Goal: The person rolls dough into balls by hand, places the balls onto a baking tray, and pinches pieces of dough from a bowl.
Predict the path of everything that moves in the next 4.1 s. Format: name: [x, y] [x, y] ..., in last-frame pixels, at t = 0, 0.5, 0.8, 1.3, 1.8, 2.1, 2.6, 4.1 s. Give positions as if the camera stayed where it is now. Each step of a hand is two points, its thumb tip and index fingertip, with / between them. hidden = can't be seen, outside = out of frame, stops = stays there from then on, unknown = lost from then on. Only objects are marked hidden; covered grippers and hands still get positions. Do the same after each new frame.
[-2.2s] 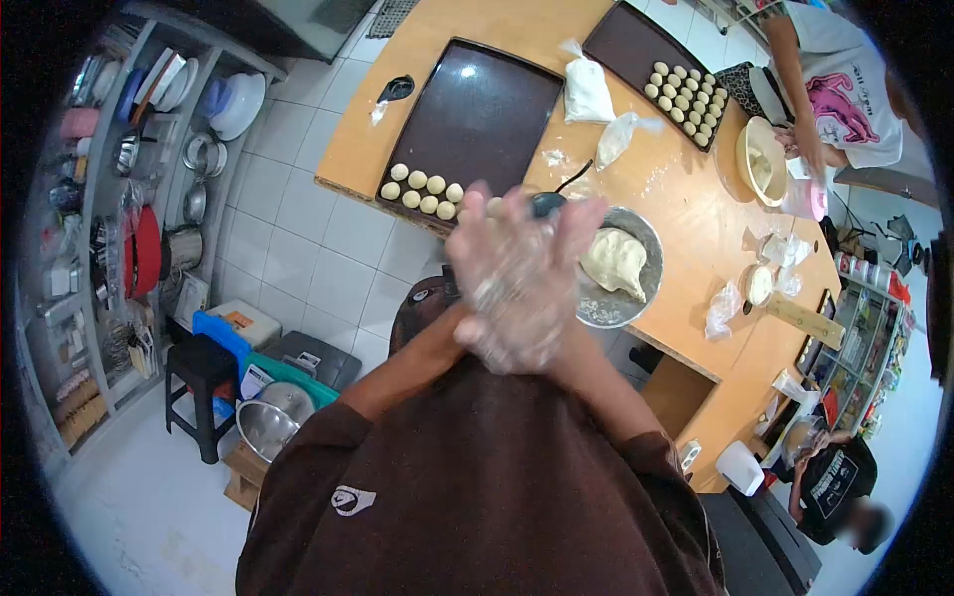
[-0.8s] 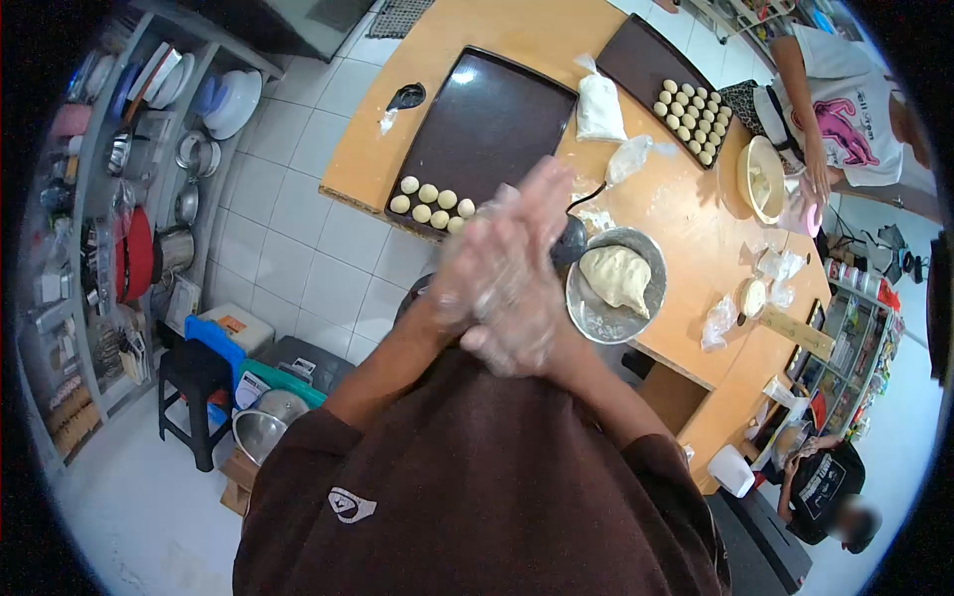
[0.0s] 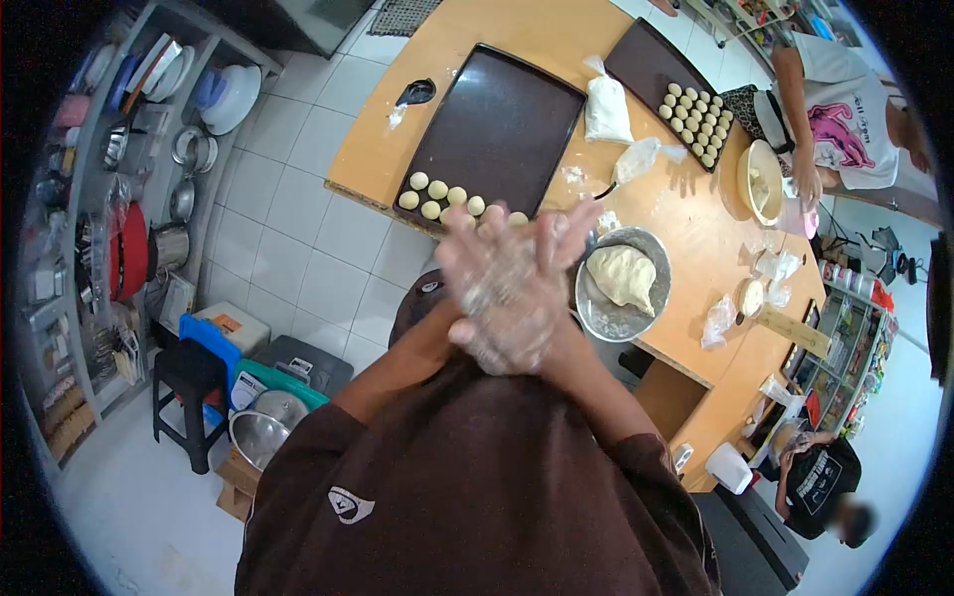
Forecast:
left hand: [534, 207]/[567, 189] [517, 220]/[545, 217] [505, 226]/[552, 210] [514, 213]/[544, 214] [496, 162]/[539, 161] [496, 169]/[547, 168] [492, 177]/[542, 167] [485, 173]/[519, 196]
right hand: [475, 301]/[486, 213] [477, 259]/[491, 175] [447, 282]/[449, 207] [492, 231]/[533, 144] [460, 265]/[485, 171] [493, 211]/[527, 136] [417, 288]/[414, 191] [496, 246]/[501, 210]

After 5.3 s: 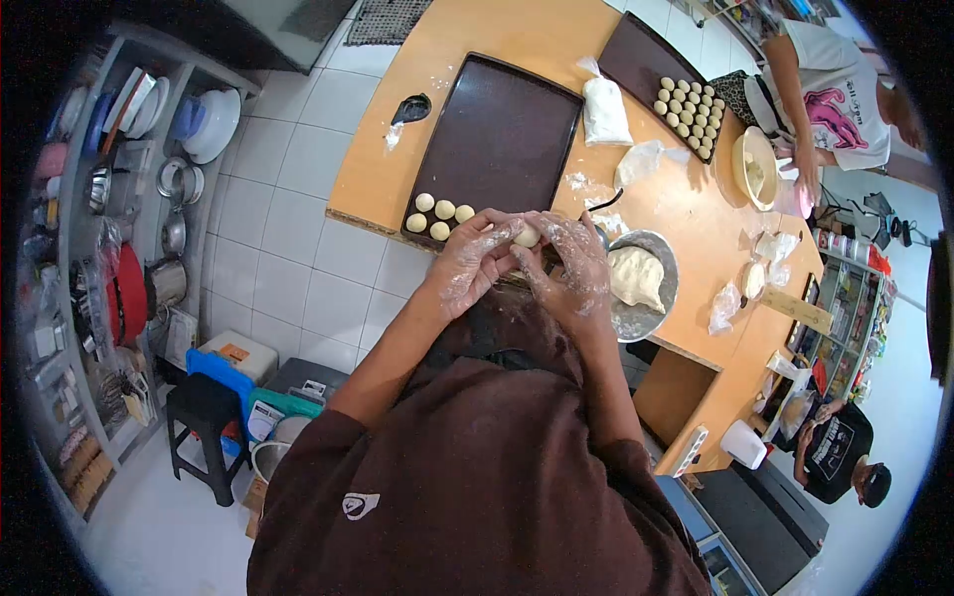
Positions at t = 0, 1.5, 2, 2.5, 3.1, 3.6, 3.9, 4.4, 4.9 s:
small dough ball: [526, 235] [526, 210] [530, 209] [536, 209] [544, 215] stops
left hand: [504, 219]/[520, 217] [348, 240]/[374, 235] [369, 239]/[385, 235] [528, 216]/[536, 196] [537, 222]/[546, 210] [543, 225]/[551, 202] [558, 208]/[555, 194] [641, 302]/[671, 279] [644, 289]/[662, 279]
right hand: [525, 251]/[533, 218] [530, 207]/[524, 194] [629, 241]/[632, 229] [647, 318]/[652, 308] [655, 335]/[658, 329] [656, 326]/[661, 316] [660, 315]/[680, 301] [643, 308]/[651, 290] [644, 311]/[649, 292]

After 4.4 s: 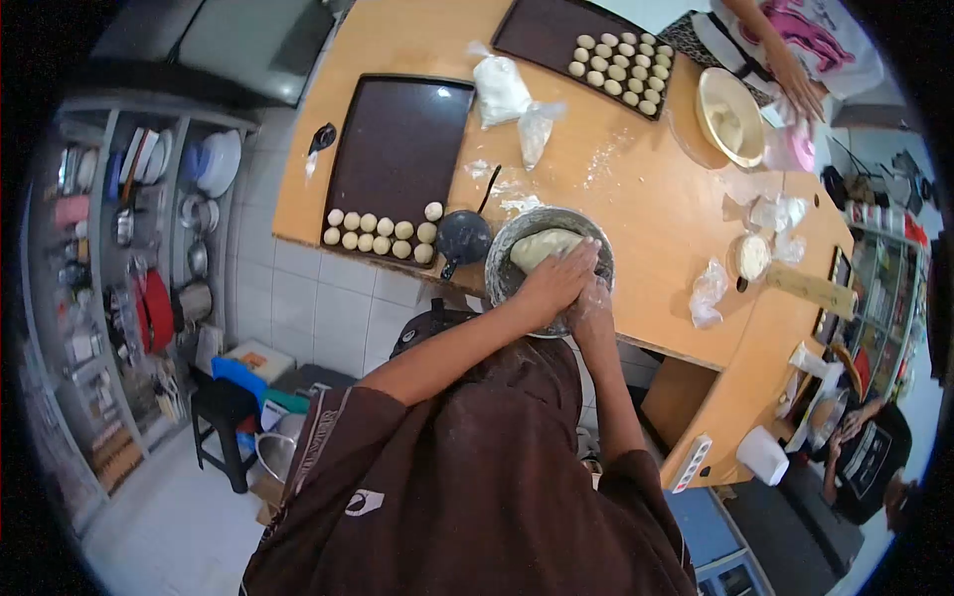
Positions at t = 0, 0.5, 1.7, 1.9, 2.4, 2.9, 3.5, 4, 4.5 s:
small dough ball: hidden hidden [579, 317] [589, 309] hidden hidden hidden hidden [609, 347]
left hand: [564, 291]/[594, 260] [572, 277]/[593, 263] [591, 278]/[618, 287] [580, 271]/[603, 286] [609, 305]/[636, 316] [613, 319]/[634, 299] [596, 298]/[630, 292] [607, 308]/[632, 288] [609, 294]/[642, 281]
right hand: [571, 298]/[583, 276] [578, 302]/[584, 280] [586, 331]/[591, 314] [575, 327]/[596, 308] [575, 348]/[585, 267] [620, 357]/[644, 251] [573, 343]/[614, 271] [607, 398]/[643, 281] [601, 363]/[639, 270]

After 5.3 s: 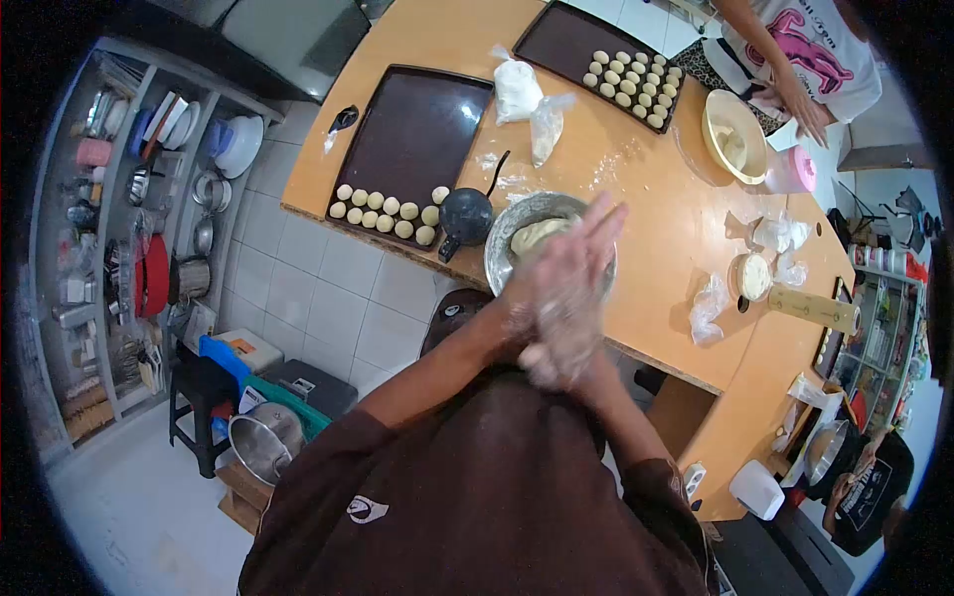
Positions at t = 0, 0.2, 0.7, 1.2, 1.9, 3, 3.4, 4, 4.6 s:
left hand: [584, 242]/[624, 238] [580, 269]/[615, 269] [531, 227]/[582, 202] [447, 252]/[510, 189] [346, 175]/[459, 176] [335, 163]/[400, 161] [345, 155]/[404, 153] [355, 168]/[413, 162] [326, 141]/[391, 129]
right hand: [524, 338]/[553, 244] [537, 311]/[564, 221] [487, 336]/[510, 247] [399, 329]/[415, 228] [336, 281]/[370, 167] [296, 203]/[312, 125] [369, 181]/[406, 137] [275, 257]/[256, 202] [303, 243]/[304, 178]

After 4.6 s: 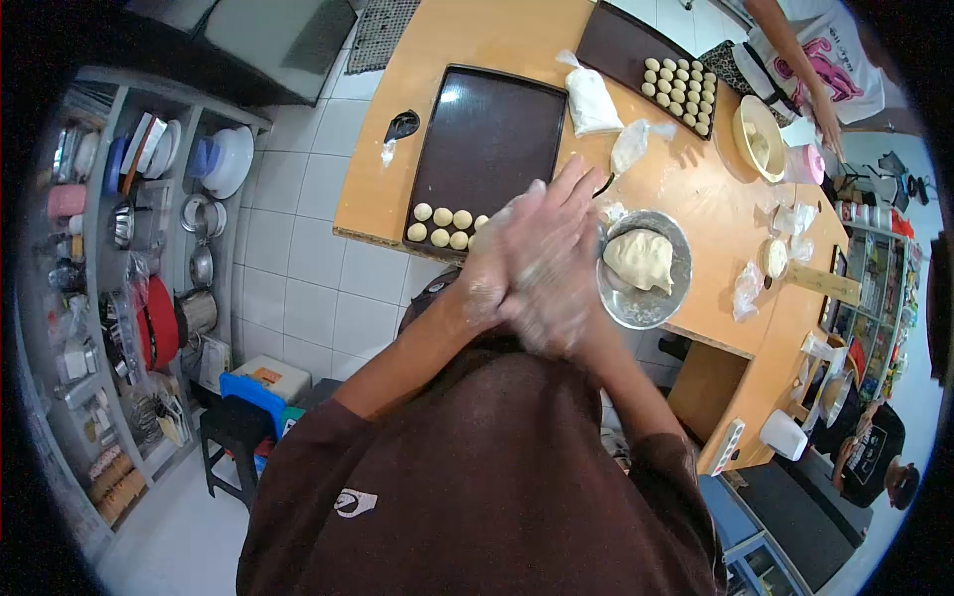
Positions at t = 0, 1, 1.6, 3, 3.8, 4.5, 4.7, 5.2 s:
left hand: [541, 193]/[583, 176] [492, 199]/[537, 193] [486, 210]/[533, 205] [493, 223]/[538, 212] [482, 194]/[544, 199] [484, 204]/[535, 187] [492, 231]/[550, 207] [496, 206]/[530, 201]
right hand: [490, 304]/[497, 231] [478, 269]/[488, 208] [457, 275]/[466, 194] [473, 280]/[481, 201] [482, 289]/[492, 211] [474, 261]/[486, 180] [441, 254]/[449, 186] [491, 240]/[496, 166]

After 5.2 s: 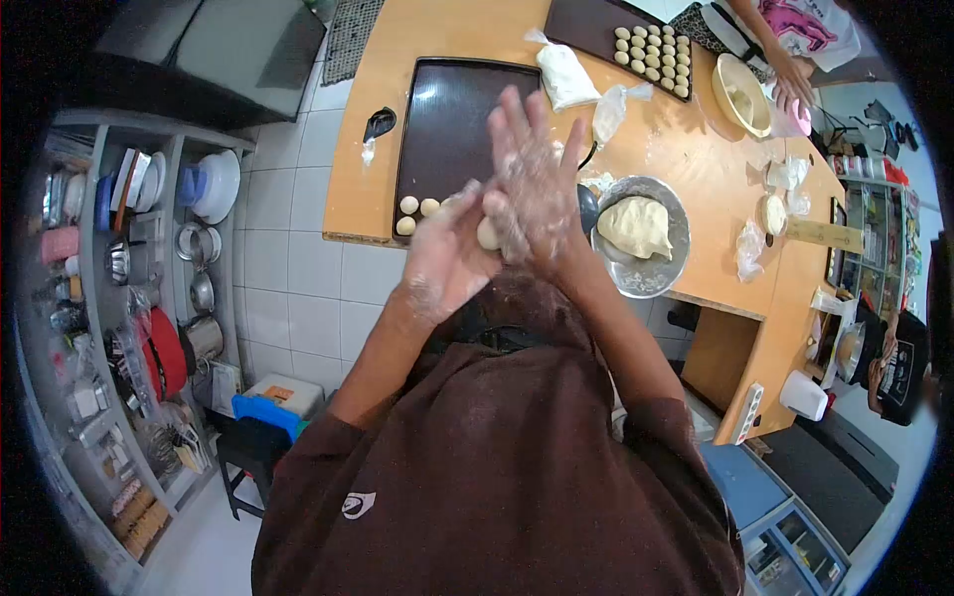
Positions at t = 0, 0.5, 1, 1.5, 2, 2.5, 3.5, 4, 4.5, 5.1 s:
small dough ball: [490, 232] [479, 213] [471, 199] [491, 183] stops
left hand: [473, 179]/[509, 173] [484, 179]/[527, 179] [467, 176]/[491, 189] [498, 191]/[497, 172] [496, 197]/[500, 175] [496, 193]/[503, 177] [470, 153]/[472, 153] [663, 275]/[669, 252] [645, 257]/[671, 226] [642, 247]/[660, 225]
right hand: [470, 212]/[465, 136] [462, 221]/[455, 153] [641, 213]/[645, 171] [671, 270]/[671, 242] [677, 276]/[677, 253] [668, 267]/[668, 244] [662, 262]/[683, 240] [646, 251]/[674, 216] [647, 263]/[650, 243] [667, 254]/[670, 251]

